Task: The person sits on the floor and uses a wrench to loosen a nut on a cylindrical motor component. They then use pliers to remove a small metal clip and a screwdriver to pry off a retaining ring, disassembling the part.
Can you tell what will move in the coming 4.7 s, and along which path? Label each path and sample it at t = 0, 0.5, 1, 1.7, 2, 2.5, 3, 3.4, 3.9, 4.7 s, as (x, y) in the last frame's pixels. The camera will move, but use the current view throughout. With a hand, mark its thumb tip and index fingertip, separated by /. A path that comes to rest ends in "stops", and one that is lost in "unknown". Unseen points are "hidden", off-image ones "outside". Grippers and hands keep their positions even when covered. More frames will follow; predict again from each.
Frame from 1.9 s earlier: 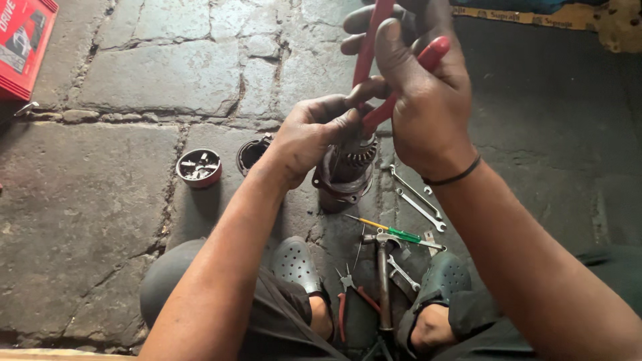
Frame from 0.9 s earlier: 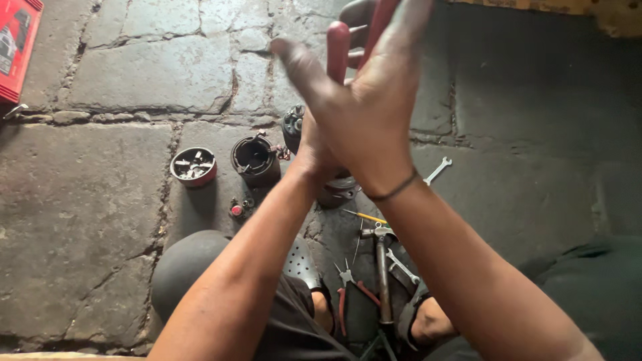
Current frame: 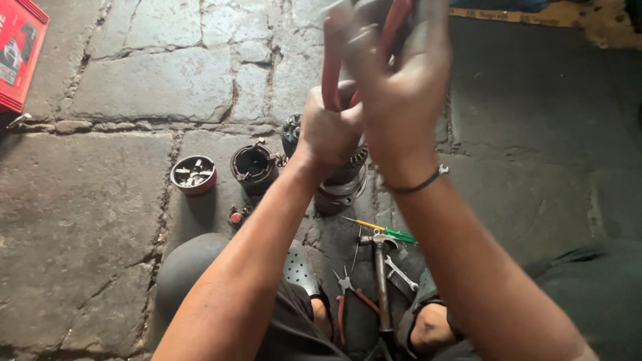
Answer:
red-handled combination pliers: (353, 70) (350, 83) (341, 79) (355, 92) (351, 100) (436, 122) (432, 177) (454, 163) (430, 170) (428, 176)
small dark cylindrical motor part: (346, 95) (342, 97) (338, 99) (333, 119) (331, 128) hidden hidden hidden hidden hidden
left hand: (376, 98)/(369, 97) (384, 130)/(372, 90) (375, 109)/(370, 107) (387, 136)/(375, 111) (351, 161)/(345, 128) (325, 160)/(323, 160) (336, 155)/(311, 168) (330, 157)/(324, 150) (338, 155)/(323, 152) (339, 148)/(318, 152)
right hand: (324, 41)/(367, 14) (354, 97)/(327, 2) (349, 31)/(324, 0) (356, 95)/(335, 23) (354, 90)/(311, 47) (437, 90)/(412, 73) (424, 160)/(404, 155) (438, 150)/(422, 139) (418, 170)/(400, 163) (414, 179)/(395, 168)

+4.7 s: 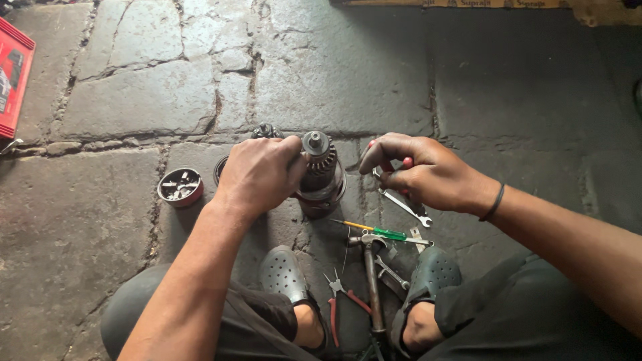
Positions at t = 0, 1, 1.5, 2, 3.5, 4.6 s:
left hand: (309, 156)/(289, 160) (310, 151)/(289, 161) (300, 163)/(305, 149) (297, 161)/(292, 155) (312, 159)/(291, 158) (309, 162)/(286, 161)

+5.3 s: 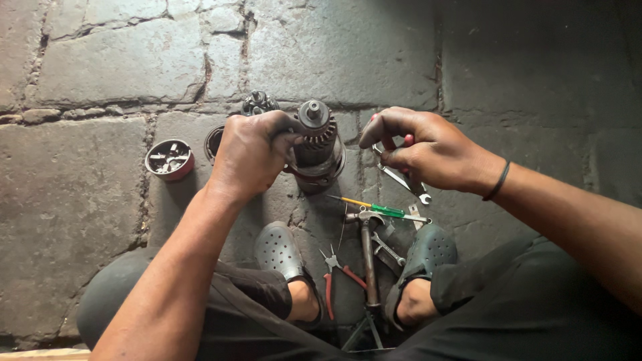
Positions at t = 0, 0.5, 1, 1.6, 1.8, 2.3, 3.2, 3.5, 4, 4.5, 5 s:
left hand: (296, 133)/(297, 128) (312, 130)/(282, 127) (298, 131)/(305, 123) (304, 128)/(285, 125) (315, 125)/(287, 124) (297, 134)/(300, 128) (313, 126)/(283, 125) (307, 122)/(279, 126) (308, 121)/(287, 140) (302, 138)/(302, 127) (293, 138)/(302, 129)

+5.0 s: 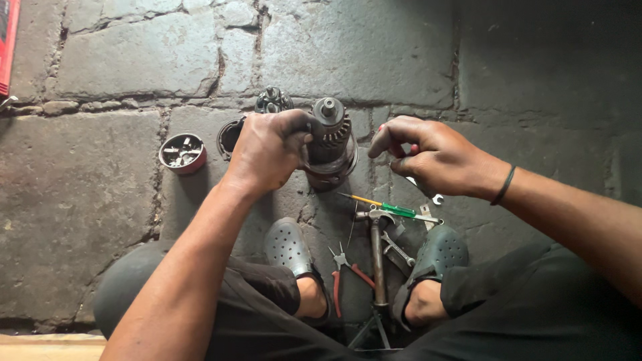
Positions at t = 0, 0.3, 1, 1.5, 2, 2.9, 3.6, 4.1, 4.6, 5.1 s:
red-handled combination pliers: (407, 156) (407, 157) (424, 165) (423, 168) (409, 173) hidden (405, 183) (404, 199) stops
small dark cylindrical motor part: (301, 128) (297, 127) (299, 131) (298, 120) (301, 125) (293, 122) (289, 115) (287, 110) (254, 79) (257, 92)
left hand: (306, 135)/(315, 126) (308, 130)/(307, 128) (310, 134)/(324, 126) (322, 128)/(303, 127) (308, 126)/(319, 119) (319, 130)/(307, 105) (313, 117)/(291, 103) (311, 113)/(286, 106) (270, 72)/(265, 78) (281, 83)/(282, 75)
right hand: (395, 168)/(375, 158) (396, 168)/(376, 158) (396, 164)/(377, 151) (393, 164)/(373, 156) (394, 166)/(374, 156) (401, 172)/(381, 163) (416, 192)/(433, 180) (397, 215)/(403, 220) (458, 62)/(466, 55) (312, 127)/(291, 80)

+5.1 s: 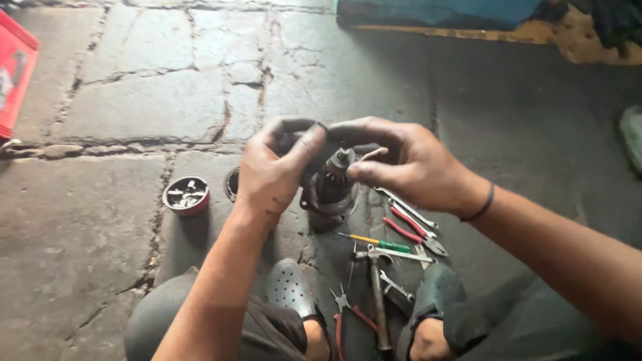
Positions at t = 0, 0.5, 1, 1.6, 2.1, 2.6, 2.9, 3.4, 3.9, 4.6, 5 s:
small dark cylindrical motor part: (296, 140) (245, 131) (296, 167) (303, 173) stops
left hand: (320, 133)/(318, 126) (271, 121)/(258, 126) (309, 173)/(315, 169) (322, 182)/(324, 173) (326, 181)/(324, 170) stops
right hand: (352, 172)/(332, 132) (327, 186)/(325, 159) (324, 186)/(328, 168) (327, 175)/(328, 161) (324, 175)/(331, 156) (327, 177)/(323, 154) (328, 171)/(323, 165) (330, 175)/(326, 166) (327, 178)/(324, 168) (328, 179)/(325, 164) (326, 178)/(323, 162)

